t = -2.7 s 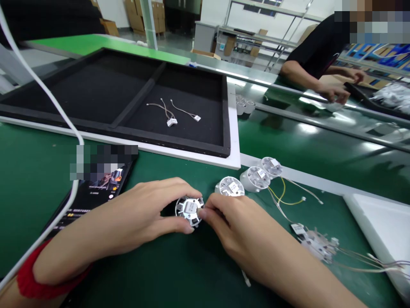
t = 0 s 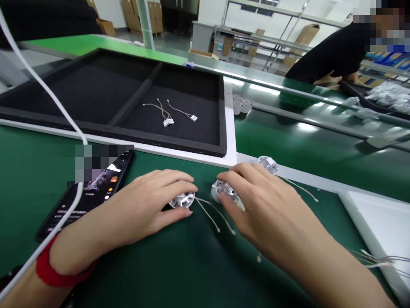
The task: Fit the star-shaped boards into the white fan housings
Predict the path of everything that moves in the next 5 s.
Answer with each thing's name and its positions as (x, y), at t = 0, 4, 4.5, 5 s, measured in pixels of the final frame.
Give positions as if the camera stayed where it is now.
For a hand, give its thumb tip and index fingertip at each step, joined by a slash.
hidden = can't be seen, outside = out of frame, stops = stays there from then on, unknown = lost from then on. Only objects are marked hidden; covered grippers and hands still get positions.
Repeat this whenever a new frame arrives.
white fan housing with board: (182, 198) (186, 177) stops
white fan housing with board: (225, 192) (206, 168) stops
white fan housing: hidden hidden (260, 101) (280, 233)
white fan housing: hidden hidden (249, 104) (211, 207)
white fan housing: hidden hidden (275, 102) (245, 183)

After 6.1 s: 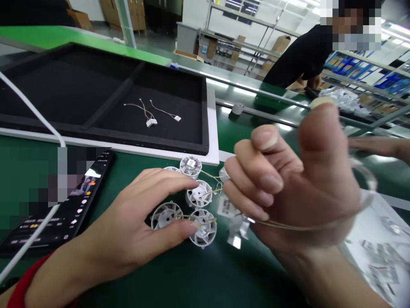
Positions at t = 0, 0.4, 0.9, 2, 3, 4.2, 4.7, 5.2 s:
star-shaped board with wires: (236, 224) (234, 217) (225, 200) (210, 204) (200, 205) (205, 207) (235, 245) (202, 280)
left hand: (195, 224)/(199, 191) (238, 217)/(230, 209) (228, 214)/(210, 206) (209, 211)/(194, 211) (214, 187)/(212, 192) (211, 199)/(210, 187) (191, 210)/(199, 224) (185, 221)/(206, 238)

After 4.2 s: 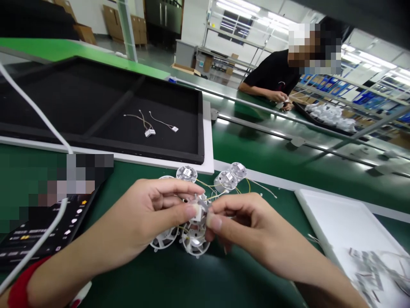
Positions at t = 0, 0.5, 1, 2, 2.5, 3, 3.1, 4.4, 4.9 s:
white fan housing: (195, 239) (195, 239) (202, 236) (205, 247) (204, 247) (206, 243) (204, 243) hidden hidden
star-shaped board with wires: (200, 214) (228, 252) (196, 288) (227, 226) (226, 238) (213, 242) (207, 241) hidden hidden
left hand: (205, 206)/(205, 195) (187, 218)/(194, 231) (180, 229)/(201, 246) (188, 246)/(210, 251) (187, 250)/(213, 249) (211, 249)/(217, 229) (208, 241)/(210, 235) unknown
right hand: (193, 230)/(205, 240) (234, 246)/(236, 262) (210, 283)/(198, 292) (225, 229)/(235, 247) (227, 235)/(238, 256) (219, 240)/(219, 255) (211, 238)/(213, 255) (207, 253)/(216, 260) unknown

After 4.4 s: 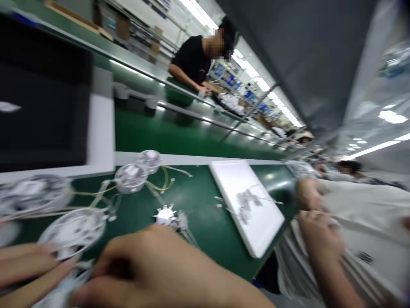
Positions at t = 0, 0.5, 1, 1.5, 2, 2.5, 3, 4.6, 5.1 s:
white fan housing: hidden hidden hidden (56, 307) (52, 307) (68, 299) (55, 305) (65, 305) (62, 307)
star-shaped board with wires: hidden hidden (78, 291) (62, 302) (65, 301) (72, 297) (68, 300) (74, 300) (70, 304)

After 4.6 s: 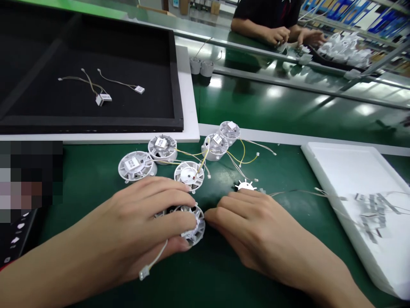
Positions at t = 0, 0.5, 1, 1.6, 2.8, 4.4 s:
star-shaped board with wires: (190, 224) (188, 225) (186, 226) (187, 232) (191, 231) hidden
star-shaped board with wires: (245, 187) (245, 187) hidden hidden (244, 190) (218, 263)
left hand: (186, 227)/(193, 229) (187, 245)/(189, 233) (126, 200)/(135, 215) (185, 231)/(188, 207) (190, 233)/(197, 197) (192, 297)/(225, 295)
right hand: (219, 217)/(214, 230) (218, 219)/(210, 228) (218, 205)/(204, 203) (225, 203)/(189, 183) (261, 201)/(261, 199) unknown

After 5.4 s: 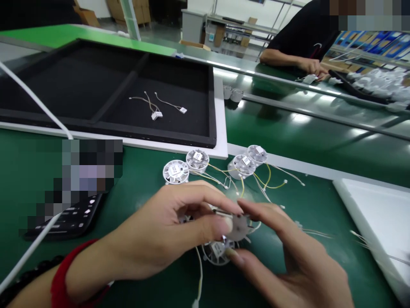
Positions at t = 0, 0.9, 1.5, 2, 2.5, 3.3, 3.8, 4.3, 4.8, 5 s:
white fan housing: (210, 199) (210, 199) (210, 199) (210, 199) (210, 199) (210, 199) (210, 199) (210, 199) (210, 199) (216, 210)
star-shaped board with wires: (237, 226) (236, 223) (236, 225) (242, 233) (234, 236) (231, 234) (232, 232) (242, 209) (348, 208) (236, 211)
left hand: (231, 223)/(244, 221) (232, 254)/(243, 204) (233, 209)/(243, 221) (247, 224)/(253, 226) (246, 228)/(239, 229) (243, 242)/(233, 232) (255, 246)/(227, 220) (218, 198)/(224, 195) (216, 214)/(228, 198) (223, 219)/(235, 188)
right hand: (233, 240)/(232, 203) (231, 239)/(247, 229) (221, 238)/(235, 215) (220, 247)/(243, 237) (241, 227)/(239, 243) (239, 233)/(242, 250) unknown

